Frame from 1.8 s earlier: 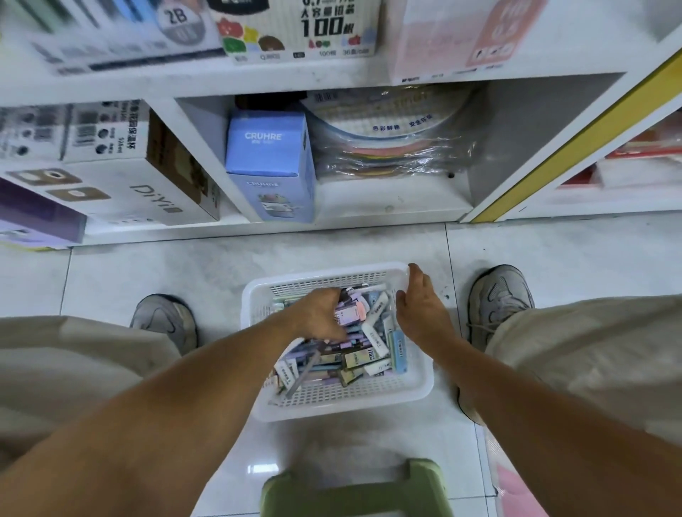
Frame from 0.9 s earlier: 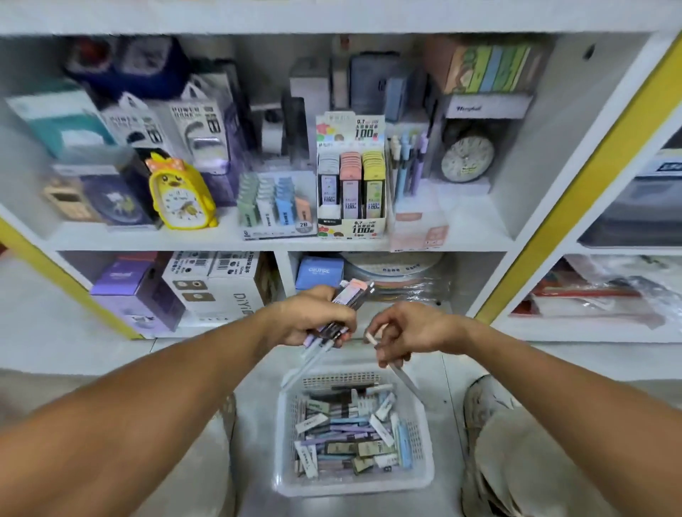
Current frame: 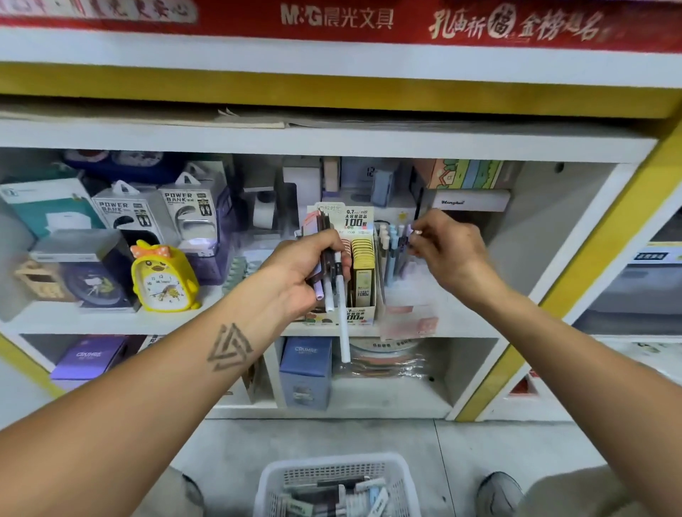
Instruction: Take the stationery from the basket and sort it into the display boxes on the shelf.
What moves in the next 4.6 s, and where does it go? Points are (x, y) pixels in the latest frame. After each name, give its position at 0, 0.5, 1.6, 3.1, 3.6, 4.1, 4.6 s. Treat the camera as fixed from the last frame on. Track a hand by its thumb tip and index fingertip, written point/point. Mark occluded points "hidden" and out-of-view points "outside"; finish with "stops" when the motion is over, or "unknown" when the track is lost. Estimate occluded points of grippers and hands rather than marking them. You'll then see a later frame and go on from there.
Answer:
bunch of pens and lead cases: (326, 261) (331, 252) (335, 248) (344, 244) (349, 247) (355, 249) (318, 246)
light grey pen: (342, 309) (348, 303) (363, 297) (427, 238) hidden hidden hidden
pale blue lead case: hidden hidden hidden (359, 242) (365, 243) (379, 248) (392, 244)
light grey pen: hidden hidden hidden (359, 278) (364, 286) (371, 293) (347, 268)
pink lead case: (311, 232) (318, 221) (320, 222) (332, 239) (339, 242) (345, 245) (309, 239)
left hand: (345, 255)/(341, 251) (354, 248)/(348, 242) (356, 240)/(355, 239) (372, 235)/(366, 233) (379, 242)/(376, 240) (387, 258)/(388, 246) (346, 250)/(354, 248)
right hand: (414, 235)/(414, 233) (406, 228)/(406, 229) (351, 271)/(369, 264) (428, 225)/(432, 229) (429, 227)/(418, 227) (384, 232)/(388, 228) (396, 235)/(396, 210)

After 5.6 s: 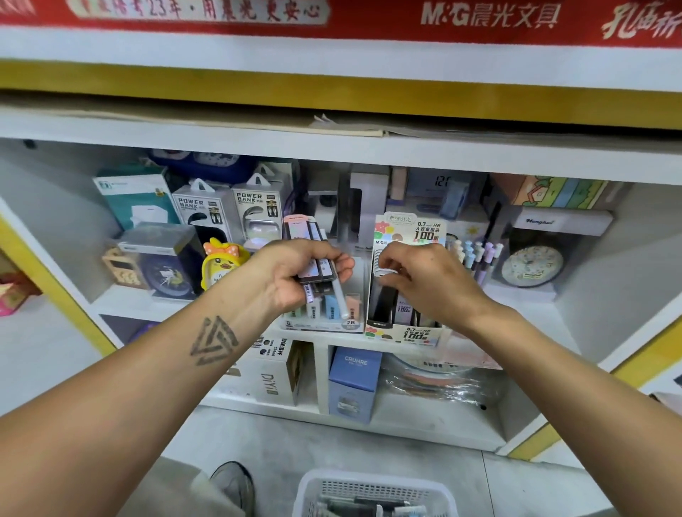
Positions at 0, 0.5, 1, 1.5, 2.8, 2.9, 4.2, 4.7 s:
bunch of pens and lead cases: (310, 255) (316, 254) (343, 256) (393, 258) (439, 273) (443, 272) (392, 264) (394, 256)
light grey pen: (337, 286) (342, 290) (365, 283) (498, 258) (498, 271) hidden hidden hidden
pink lead case: (302, 247) (307, 248) (335, 252) (383, 251) (448, 272) (450, 273) (407, 306) (407, 306)
pale blue lead case: hidden hidden hidden hidden hidden hidden (415, 261) (483, 247)
purple pen: hidden hidden hidden hidden (427, 277) (429, 279) (379, 266) (384, 254)
left hand: (339, 259)/(344, 258) (344, 263)/(350, 262) (376, 269)/(387, 267) (436, 264)/(430, 262) (450, 262)/(467, 270) (456, 265)/(473, 270) (413, 265)/(423, 257) (404, 240)/(413, 243)
right hand: (377, 275)/(379, 265) (395, 277)/(381, 261) (385, 247)/(380, 236) (514, 219)/(521, 210) (491, 243)/(486, 232) (474, 243)/(472, 239) (436, 236)/(436, 233) (497, 228)/(503, 218)

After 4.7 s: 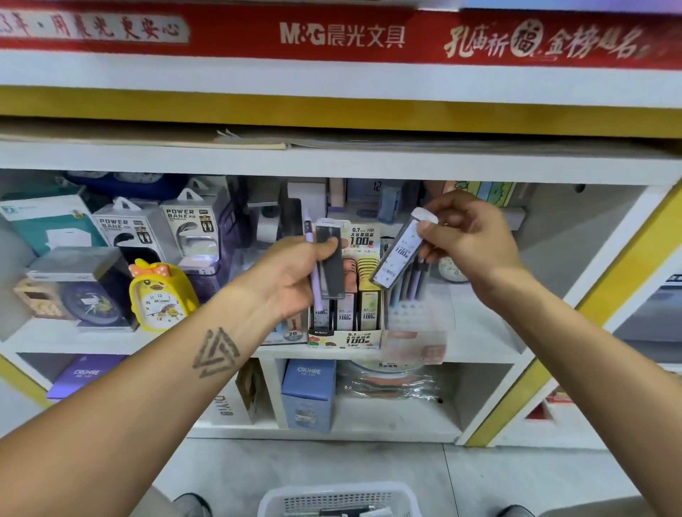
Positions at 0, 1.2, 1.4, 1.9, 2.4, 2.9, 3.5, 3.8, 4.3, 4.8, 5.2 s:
bunch of pens and lead cases: (326, 263) (286, 277) hidden hidden hidden hidden hidden hidden hidden hidden hidden
pale blue lead case: (403, 249) (314, 315) (314, 315) hidden hidden hidden hidden hidden hidden hidden hidden
pale blue lead case: (331, 261) (306, 271) (322, 277) (318, 309) (319, 316) (319, 316) (319, 316) (319, 316) (319, 316) hidden hidden
purple pen: (313, 262) (281, 272) (262, 273) (277, 272) (357, 273) (436, 258) (424, 275) (421, 275) (421, 275) hidden hidden
left hand: (334, 247)/(344, 250) (305, 269)/(318, 269) (281, 264)/(292, 270) (276, 252)/(293, 267) (372, 268)/(378, 268) (409, 271)/(401, 260) (416, 336)/(396, 248) (417, 333)/(395, 255) (307, 458)/(306, 455) outside outside
right hand: (418, 230)/(422, 220) (327, 257)/(320, 234) (336, 252)/(334, 238) (319, 286)/(316, 273) (386, 237)/(385, 223) (458, 226)/(459, 220) (435, 262)/(431, 266) (443, 255)/(428, 245) (363, 478)/(374, 480) outside outside

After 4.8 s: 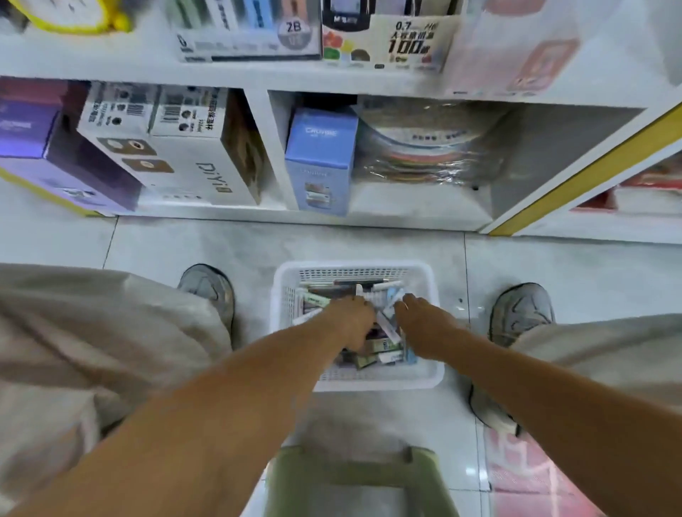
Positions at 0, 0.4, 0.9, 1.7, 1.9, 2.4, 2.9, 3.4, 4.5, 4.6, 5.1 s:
bunch of pastel pens: hidden hidden hidden (357, 289) (348, 305) (352, 299) (349, 321) (343, 320) (404, 127) (399, 98) outside
yellow lead case: hidden hidden hidden (373, 270) (357, 259) (337, 255) (353, 287) (350, 283) outside outside outside
yellow lead case: hidden hidden hidden hidden hidden (350, 255) hidden hidden outside outside outside
left hand: (363, 348)/(364, 318) (370, 356)/(377, 307) (367, 336)/(378, 328) (374, 296)/(372, 278) (367, 281)/(362, 263) (362, 274)/(357, 263) (368, 311)/(362, 286) (364, 308)/(364, 289) outside outside outside
right hand: (412, 333)/(397, 307) (416, 317)/(406, 293) (418, 306)/(404, 288) (391, 319)/(373, 295) (366, 331)/(352, 309) (376, 287)/(347, 301) (383, 331)/(373, 320) (382, 302)/(374, 298) outside outside outside

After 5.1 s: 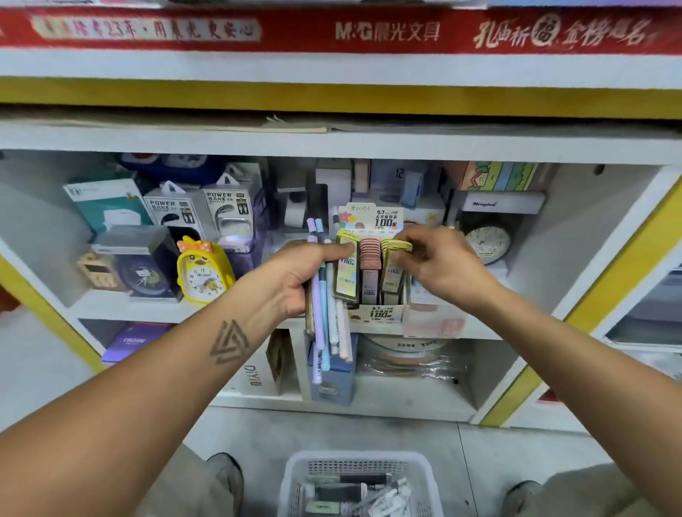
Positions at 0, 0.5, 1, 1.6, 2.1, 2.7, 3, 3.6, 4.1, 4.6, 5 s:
bunch of pastel pens: (325, 304) (337, 306) (341, 300) (347, 298) (375, 299) (376, 288) (375, 287) (376, 285) (369, 285) (363, 284) (350, 273)
yellow lead case: (346, 267) (366, 274) (400, 258) (395, 281) hidden hidden hidden hidden hidden hidden (395, 282)
light grey pen: hidden hidden (357, 248) (371, 246) (418, 248) (456, 249) (450, 254) (447, 255) hidden hidden hidden
pale pink pen: hidden hidden hidden hidden hidden (393, 306) (393, 306) (395, 303) (388, 303) (393, 299) (423, 249)
left hand: (357, 255)/(353, 256) (377, 263)/(376, 261) (369, 256)/(368, 259) (383, 260)/(381, 265) (416, 260)/(418, 264) (404, 248)/(400, 246) (402, 246)/(398, 244) (404, 243)/(400, 241) (396, 233)/(397, 243) (382, 238)/(380, 240) (359, 236)/(360, 235)
right hand: (394, 253)/(394, 256) (383, 243)/(384, 240) (410, 234)/(414, 223) (397, 262)/(393, 258) (435, 209)/(435, 205) (461, 223)/(457, 222) (455, 229)/(450, 228) (456, 235)/(455, 240) (372, 254)/(387, 254) (376, 265)/(366, 243) (419, 228)/(416, 204)

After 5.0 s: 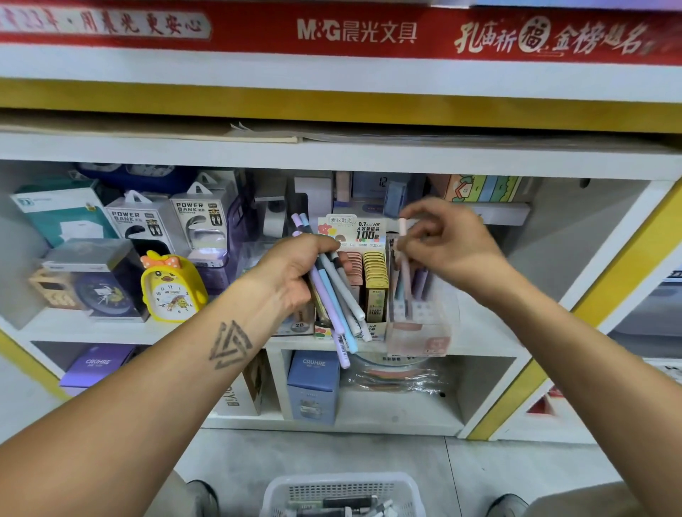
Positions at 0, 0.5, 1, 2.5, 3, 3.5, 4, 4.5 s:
bunch of pastel pens: (328, 290) (337, 296) (339, 298) (364, 308) (362, 312) (361, 313) (358, 311) (357, 317)
light grey pen: (344, 290) (350, 298) (352, 298) (429, 265) (424, 276) hidden hidden hidden
light blue pen: hidden hidden hidden (385, 311) (384, 316) (384, 315) (411, 277) (409, 276)
left hand: (338, 250)/(339, 249) (350, 255)/(348, 248) (353, 254)/(353, 250) (382, 267)/(381, 264) (384, 270)/(383, 268) (383, 266)/(387, 265) (380, 267)/(381, 265) (383, 280)/(384, 275)
right hand: (401, 243)/(398, 218) (406, 254)/(413, 246) (405, 260)/(407, 271) (438, 245)/(440, 233) (422, 258)/(419, 247) (369, 287)/(370, 256) (409, 262)/(404, 227) (418, 255)/(417, 246)

